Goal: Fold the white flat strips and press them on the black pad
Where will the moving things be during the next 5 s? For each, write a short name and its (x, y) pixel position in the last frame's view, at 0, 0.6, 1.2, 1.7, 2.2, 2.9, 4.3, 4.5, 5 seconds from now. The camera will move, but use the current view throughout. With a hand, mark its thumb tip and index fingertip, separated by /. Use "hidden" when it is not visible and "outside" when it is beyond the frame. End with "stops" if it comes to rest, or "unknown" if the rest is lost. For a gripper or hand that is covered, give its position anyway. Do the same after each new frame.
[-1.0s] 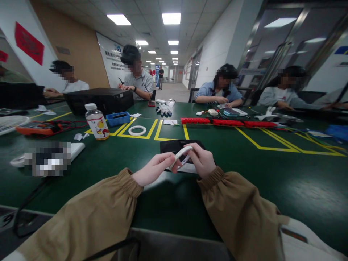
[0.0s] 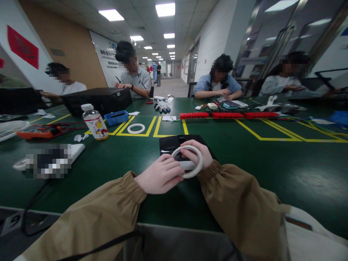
white tape roll: (187, 161) (172, 157) (166, 156) (168, 156) (167, 160) (166, 161) (128, 141) (130, 143) (132, 143)
short white tape strip: hidden hidden hidden hidden hidden hidden (176, 147) (190, 144) (190, 146)
left hand: (181, 177)/(182, 176) (177, 166)/(183, 167) (176, 168)/(174, 174) (172, 166)/(174, 174) (171, 160)/(166, 168) (168, 159)/(167, 165) (136, 138)/(134, 141) (138, 144)/(136, 143) (139, 147)/(140, 144)
right hand: (181, 149)/(182, 147) (183, 157)/(173, 153) (179, 159)/(174, 157) (179, 159)/(172, 157) (181, 159)/(179, 160) (175, 160)/(175, 160) (185, 153)/(180, 153) (190, 145)/(190, 141) (189, 149)/(192, 139)

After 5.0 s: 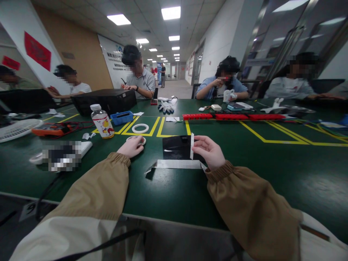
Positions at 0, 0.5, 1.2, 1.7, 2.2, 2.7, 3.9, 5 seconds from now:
white flat ribbon cable: (186, 165) (186, 165) (179, 163) (175, 162) (175, 163) (174, 164) (181, 155) (188, 151)
short white tape strip: (192, 146) (189, 150) (182, 153) (179, 153) (177, 155) (177, 155) (173, 145) (178, 146)
left hand: (143, 146)/(144, 143) (141, 145)/(144, 142) (169, 164)/(163, 163) (170, 161)/(170, 162) (170, 161)/(172, 162) (170, 162)/(171, 163) (167, 153)/(168, 156) (167, 149)/(166, 138)
right hand: (191, 148)/(194, 139) (186, 152)/(189, 150) (181, 160)/(184, 156) (178, 161)/(180, 154) (178, 162)/(178, 154) (178, 164)/(176, 156) (181, 161)/(183, 152) (202, 151)/(199, 150)

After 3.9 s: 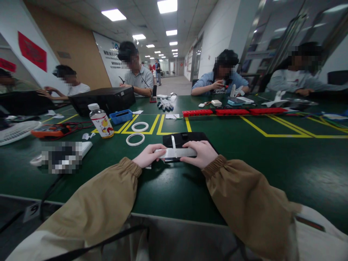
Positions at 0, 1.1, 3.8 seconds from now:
white flat ribbon cable: (182, 152) (189, 148) (190, 148)
black rectangular pad: (188, 146) (188, 146) (202, 139)
short white tape strip: (173, 143) (178, 143) (180, 142)
left hand: (167, 151)/(168, 153) (168, 146)/(166, 136) unknown
right hand: (182, 158)/(184, 149) (203, 147)/(200, 146) (190, 162)/(188, 148)

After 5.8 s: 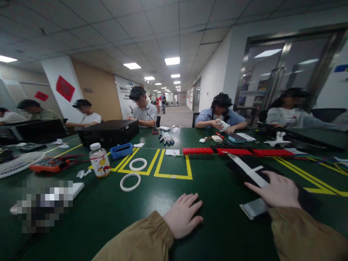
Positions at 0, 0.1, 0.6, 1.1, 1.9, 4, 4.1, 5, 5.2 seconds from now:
black rectangular pad: (266, 181) hidden hidden hidden hidden hidden hidden (301, 206) (301, 206)
left hand: (203, 220)/(204, 202) (203, 220)/(204, 202) (203, 219)/(204, 202) (203, 219)/(204, 201) (198, 225)/(203, 202) (201, 218)/(203, 202) unknown

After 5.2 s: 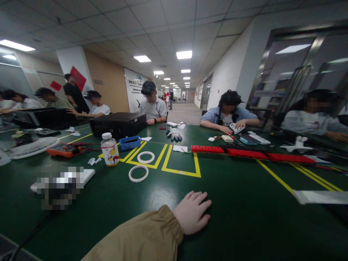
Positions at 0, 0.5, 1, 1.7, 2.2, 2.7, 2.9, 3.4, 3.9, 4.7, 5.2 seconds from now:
white flat ribbon cable: hidden (248, 169) (214, 191) (217, 193) (221, 190) (221, 189) (219, 192) (209, 182) (208, 189) (204, 199) (205, 201)
short white tape strip: hidden (227, 153) (202, 181) (203, 186) (207, 180) (207, 177) (205, 180) (195, 171) (193, 175) (188, 185) (189, 185)
left hand: (210, 217)/(213, 202) (211, 211)/(211, 194) (192, 178)/(201, 194) (192, 180)/(201, 192) (191, 183)/(188, 192) (182, 176)/(187, 185) (187, 181)/(185, 189) (178, 172)/(176, 179) (176, 182)/(181, 180) (188, 190)/(188, 192) (190, 192)/(189, 195)

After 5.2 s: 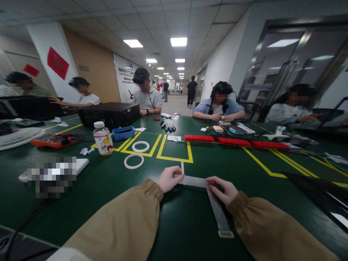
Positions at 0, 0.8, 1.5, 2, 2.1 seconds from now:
white flat ribbon cable: (197, 182) (198, 185) (199, 188) stops
black rectangular pad: (321, 196) (321, 196) (285, 184) (275, 181) (257, 177)
short white tape strip: (183, 169) (184, 170) (186, 175) stops
left hand: (184, 175)/(183, 177) (185, 176)/(183, 178) (186, 182)/(186, 182) (189, 185)/(189, 166) (189, 185)/(185, 159)

